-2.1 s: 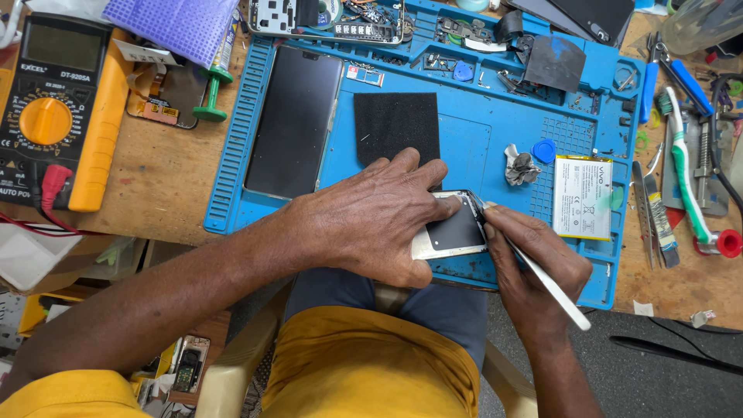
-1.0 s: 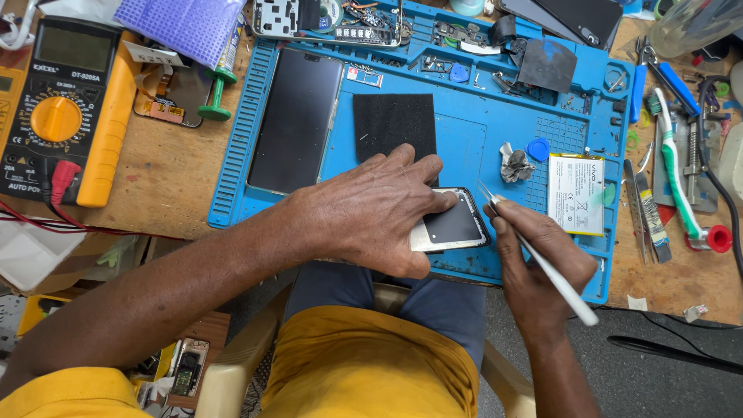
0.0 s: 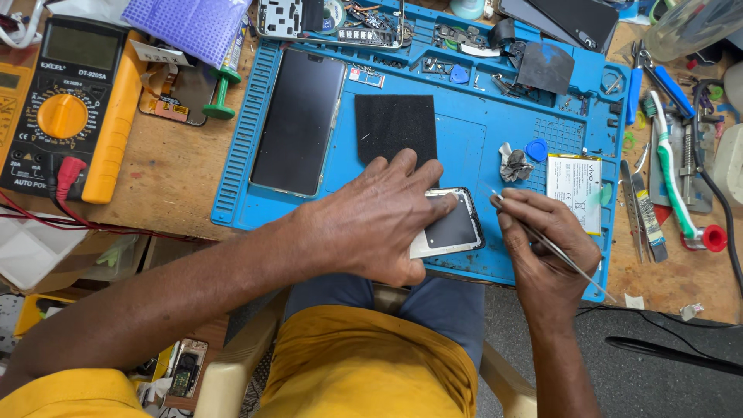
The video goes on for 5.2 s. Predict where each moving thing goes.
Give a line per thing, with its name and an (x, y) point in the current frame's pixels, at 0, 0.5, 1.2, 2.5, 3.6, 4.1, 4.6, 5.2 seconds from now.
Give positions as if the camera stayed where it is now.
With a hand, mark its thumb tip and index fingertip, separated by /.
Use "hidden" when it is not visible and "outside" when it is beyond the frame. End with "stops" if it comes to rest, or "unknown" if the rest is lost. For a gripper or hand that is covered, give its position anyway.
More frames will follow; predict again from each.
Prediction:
phone frame with white rim and black panel: (443, 226) (450, 231) (458, 234) stops
long silver tweezers: (554, 247) (524, 275) (513, 273) (526, 265) (529, 268) (529, 266) (518, 271) (502, 272)
left hand: (402, 266)/(435, 202) (409, 266)/(426, 204) (420, 268)/(423, 208) (423, 268)/(431, 209) stops
right hand: (503, 216)/(508, 199) (487, 234)/(492, 217) (485, 227)/(489, 212) (490, 225)/(499, 209) (491, 225)/(500, 210) (491, 224)/(497, 212) (482, 225)/(490, 214) (474, 229)/(483, 218)

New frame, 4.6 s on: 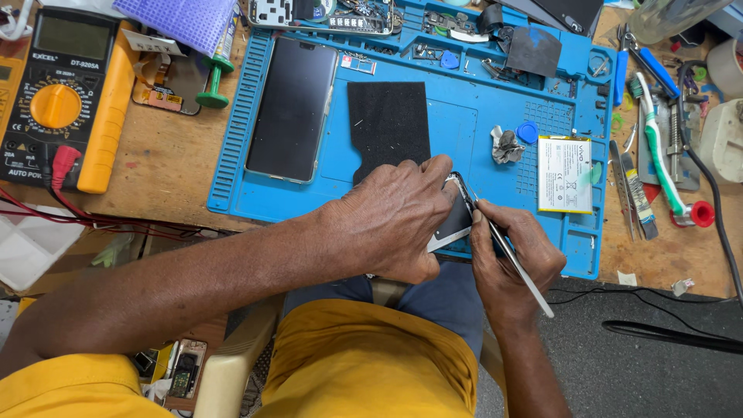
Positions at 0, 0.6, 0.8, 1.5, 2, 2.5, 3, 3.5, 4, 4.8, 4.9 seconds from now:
phone frame with white rim and black panel: (450, 221) (452, 219) (451, 219) (454, 220) (453, 220) (453, 221) (444, 206) (421, 191) (426, 181) (432, 189) (433, 188)
long silver tweezers: (512, 257) (497, 260) (495, 260) (502, 258) (505, 248) (517, 242) (566, 241) (549, 205) (545, 172) stops
left hand: (418, 254)/(418, 202) (421, 254)/(422, 199) (420, 252)/(423, 198) (421, 255)/(419, 203) (424, 255)/(426, 197) (421, 258)/(427, 198) (416, 246)/(426, 194) (382, 207)/(438, 173) (386, 181)/(434, 166) (398, 187)/(440, 168) (396, 189)/(441, 171)
right hand: (476, 214)/(483, 203) (469, 219)/(477, 207) (467, 217)/(477, 207) (472, 216)/(480, 204) (475, 211)/(482, 198) (481, 206)/(488, 191) (510, 205)/(518, 185) (495, 188)/(492, 173) (482, 175)/(479, 167) (480, 177)/(479, 171) (481, 179)/(481, 173)

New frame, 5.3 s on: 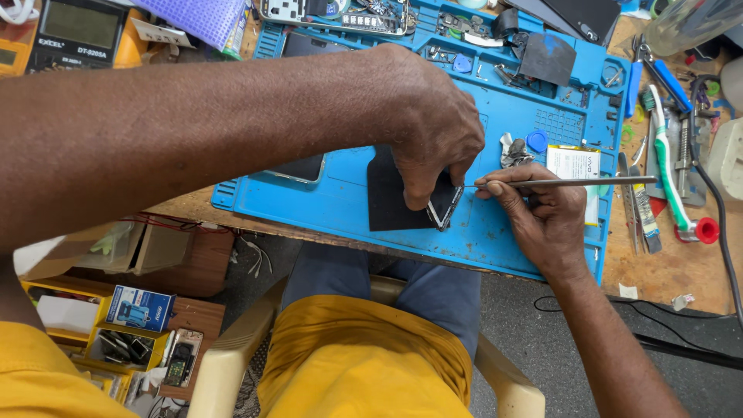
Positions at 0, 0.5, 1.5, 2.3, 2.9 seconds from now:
long silver tweezers: (560, 182) (559, 184) (558, 186) (558, 189) (532, 203)
left hand: (405, 193)/(449, 178) (406, 194)/(451, 179) (400, 192)/(424, 177) stops

